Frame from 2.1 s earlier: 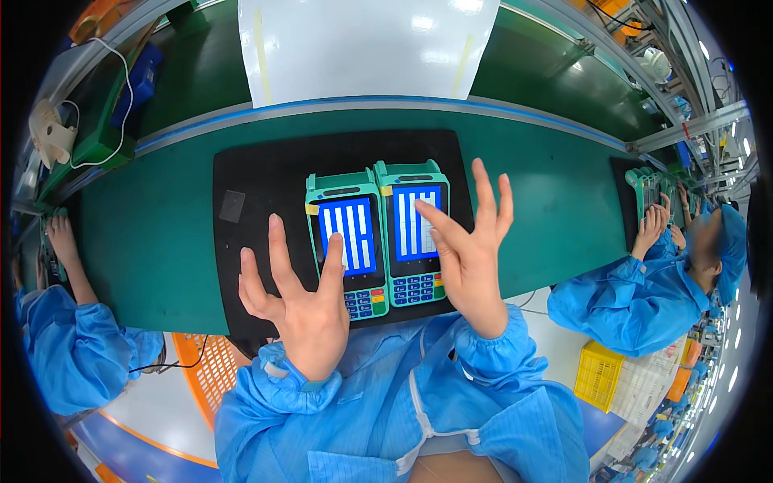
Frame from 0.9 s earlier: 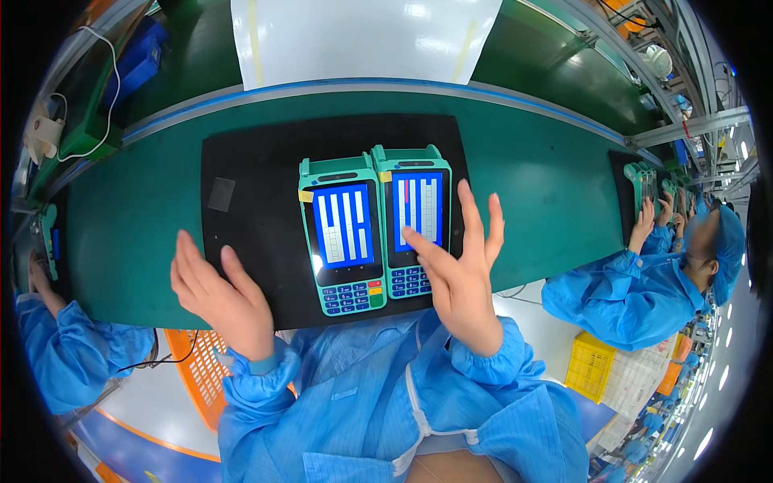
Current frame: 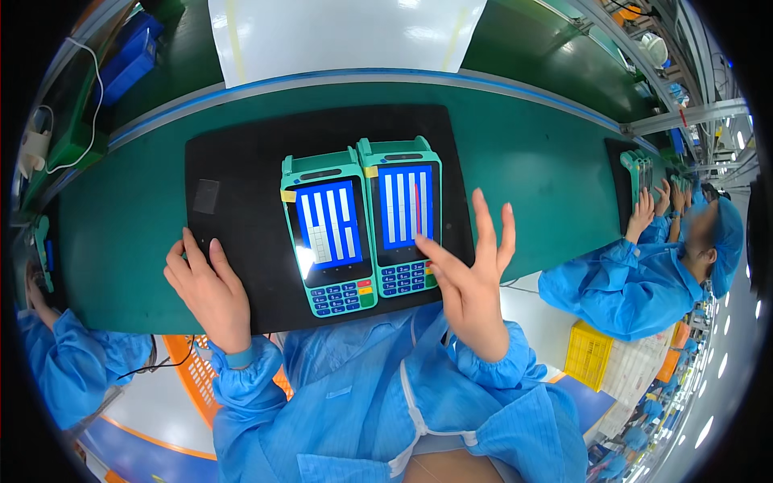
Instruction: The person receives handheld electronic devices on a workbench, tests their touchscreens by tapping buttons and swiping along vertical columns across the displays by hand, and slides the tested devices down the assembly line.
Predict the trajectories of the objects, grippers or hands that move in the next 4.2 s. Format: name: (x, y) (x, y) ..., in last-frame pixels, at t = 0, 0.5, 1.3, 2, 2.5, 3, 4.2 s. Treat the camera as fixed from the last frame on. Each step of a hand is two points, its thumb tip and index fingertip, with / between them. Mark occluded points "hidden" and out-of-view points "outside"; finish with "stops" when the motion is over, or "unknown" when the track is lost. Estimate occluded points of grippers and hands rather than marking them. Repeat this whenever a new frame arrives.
black mat: (324, 217) (328, 214) (394, 205) (396, 204) (471, 185) (532, 168) (612, 168)
green payment terminal: (327, 233) (328, 232) (421, 210) (417, 209) (510, 199) (561, 182) (630, 181)
green payment terminal: (405, 217) (398, 215) (482, 200) (479, 201) (549, 188) (585, 183) (630, 184)
left hand: (211, 244)/(187, 229) (214, 241)/(190, 227) (302, 227)/(264, 199) (299, 228)/(265, 199) (343, 237)/(340, 203) (231, 264)/(239, 248) (163, 273)/(155, 269)
right hand: (440, 261)/(418, 244) (398, 236)/(371, 217) (438, 210)/(416, 192) (442, 225)/(424, 205) (359, 247)/(354, 197) (475, 196)/(476, 165) (337, 289)/(400, 334)

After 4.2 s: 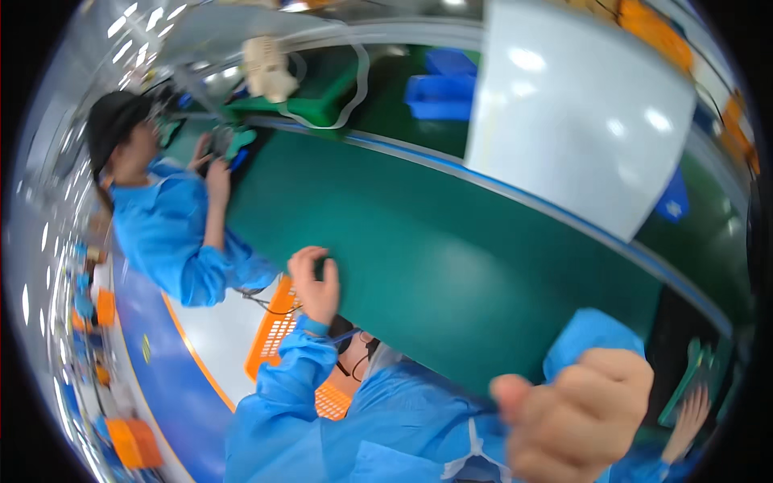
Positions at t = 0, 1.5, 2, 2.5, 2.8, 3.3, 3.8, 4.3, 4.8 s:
black mat: (230, 157) (230, 157) (230, 157) (230, 157) (261, 196) (288, 174) (379, 242) (463, 285) (467, 287)
green payment terminal: hidden hidden (277, 146) (277, 146) (289, 160) (314, 187) (345, 220) (422, 236) (435, 243)
green payment terminal: hidden hidden (290, 153) (290, 153) (277, 164) (316, 189) (403, 245) (481, 268) (491, 272)
green payment terminal: hidden hidden (301, 166) (301, 166) (289, 183) (297, 163) (439, 261) (527, 305) (538, 308)
small blue block: (239, 158) (239, 158) (239, 158) (239, 158) (281, 205) (297, 190) (433, 260) (551, 319) hidden
left hand: (327, 263)/(323, 255) (288, 266)/(276, 256) (283, 273)/(271, 262) (300, 250)/(280, 236) (272, 243)/(254, 235) (282, 243)/(278, 229) (420, 341)/(409, 320) (512, 420)/(512, 403) (438, 225)/(458, 201)
right hand: (512, 363)/(526, 410) (552, 254)/(576, 272) (612, 275)/(648, 294) (560, 231)/(604, 247) (511, 256)/(540, 254) (462, 249)/(465, 240) (466, 301)/(481, 293) (561, 343)/(578, 317) (556, 340)/(576, 307)

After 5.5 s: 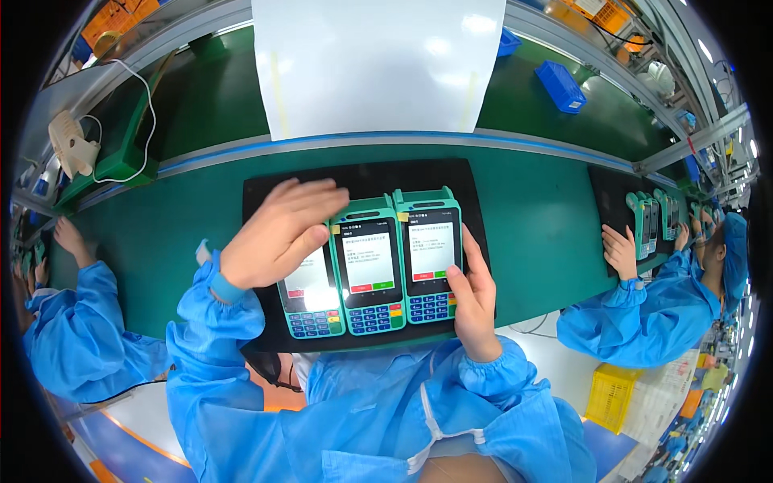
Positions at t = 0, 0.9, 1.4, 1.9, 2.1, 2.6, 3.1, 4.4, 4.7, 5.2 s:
left hand: (324, 231)/(339, 199) (335, 329)/(334, 313) (326, 315)/(322, 300) (355, 321)/(356, 303) (356, 320)/(358, 302) (334, 321)/(333, 303) (319, 317)/(317, 300) (343, 278)/(342, 259) (341, 317)/(343, 299) (370, 311)/(381, 291)
right hand: (448, 269)/(456, 227) (407, 311)/(398, 291) (439, 304)/(427, 284) (459, 304)/(449, 286) (458, 303)/(449, 285) (440, 304)/(430, 285) (406, 309)/(393, 293) (464, 264)/(450, 246) (464, 299)/(450, 283) (436, 302)/(421, 283)

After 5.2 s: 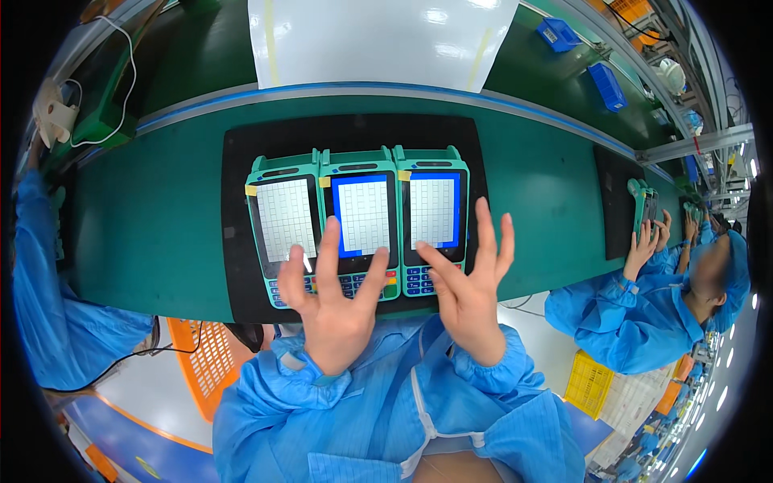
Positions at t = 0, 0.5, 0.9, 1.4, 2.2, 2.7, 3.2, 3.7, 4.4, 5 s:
black mat: (358, 220) (358, 220) (358, 220) (358, 220) (358, 220) (358, 220) (358, 220) (358, 220) (398, 213) (471, 206)
green payment terminal: (287, 229) (287, 229) (287, 229) (287, 229) (287, 229) (287, 229) (287, 229) (287, 229) (352, 220) (456, 209)
green payment terminal: (361, 225) (361, 225) (361, 225) (361, 225) (361, 225) (361, 225) (361, 225) (361, 225) (425, 217) (513, 209)
green payment terminal: (432, 221) (432, 221) (432, 221) (432, 221) (432, 221) (432, 221) (432, 221) (432, 221) (488, 212) (553, 210)
left hand: (361, 280)/(375, 258) (387, 223)/(384, 201) (368, 277)/(363, 259) (370, 251)/(365, 234) (357, 282)/(356, 262) (345, 234)/(344, 212) (360, 258)/(360, 233) (323, 257)/(324, 234) (285, 233)/(272, 214) (393, 241)/(367, 201)
right hand: (435, 272)/(420, 250) (430, 214)/(411, 190) (439, 265)/(422, 247) (439, 246)/(422, 228) (455, 267)/(439, 250) (457, 223)/(441, 207) (459, 238)/(444, 217) (474, 233)/(461, 217) (481, 227)/(466, 214) (480, 193)/(469, 173)

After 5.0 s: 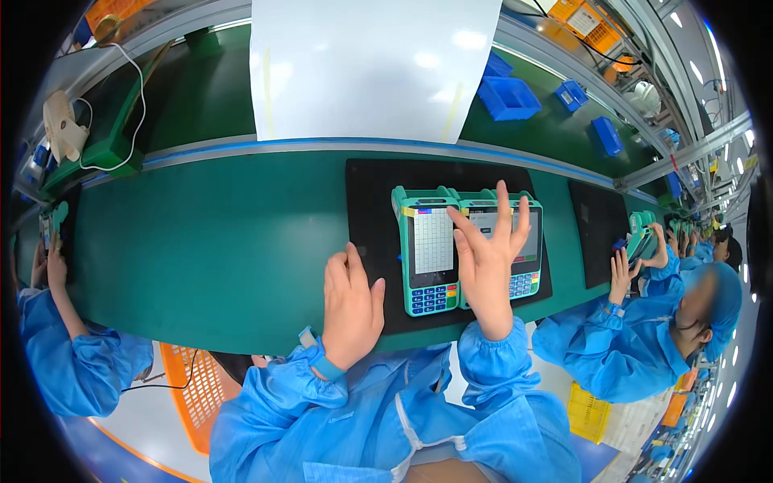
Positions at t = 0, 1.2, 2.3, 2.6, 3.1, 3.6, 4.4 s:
left hand: (375, 282)/(351, 246) (375, 282)/(352, 245) (373, 284)/(352, 247) (371, 284)/(352, 247) (369, 283)/(350, 247) (371, 284)/(353, 247) (323, 287)/(327, 260)
right hand: (454, 235)/(443, 218) (431, 233)/(415, 214) (446, 285)/(431, 271) (445, 243)/(432, 228) (451, 274)/(438, 259) (435, 265)/(424, 247) (362, 305)/(352, 269)

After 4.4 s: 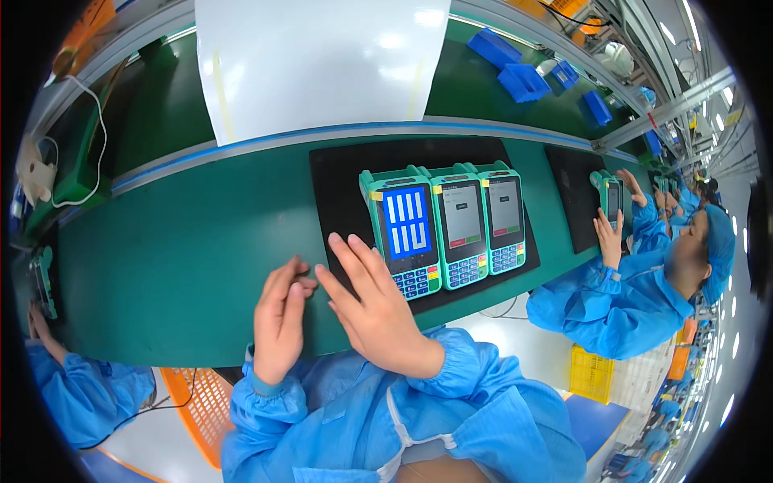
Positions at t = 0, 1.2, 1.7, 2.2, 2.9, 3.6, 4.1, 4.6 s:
black mat: (425, 223) (425, 223) (425, 223) (425, 223) (422, 219) (386, 222) (226, 261) (206, 261)
green payment terminal: (405, 234) (405, 234) (405, 234) (405, 234) (392, 232) (400, 215) hidden hidden
green payment terminal: (460, 226) (460, 226) (460, 226) (460, 226) (450, 227) (442, 216) hidden hidden
left hand: (299, 289)/(299, 261) (304, 308)/(308, 284) (307, 307)/(311, 283) (307, 305)/(312, 282) (248, 312)/(241, 283) (103, 319)/(99, 303) (70, 319)/(57, 313) (105, 293)/(97, 260)

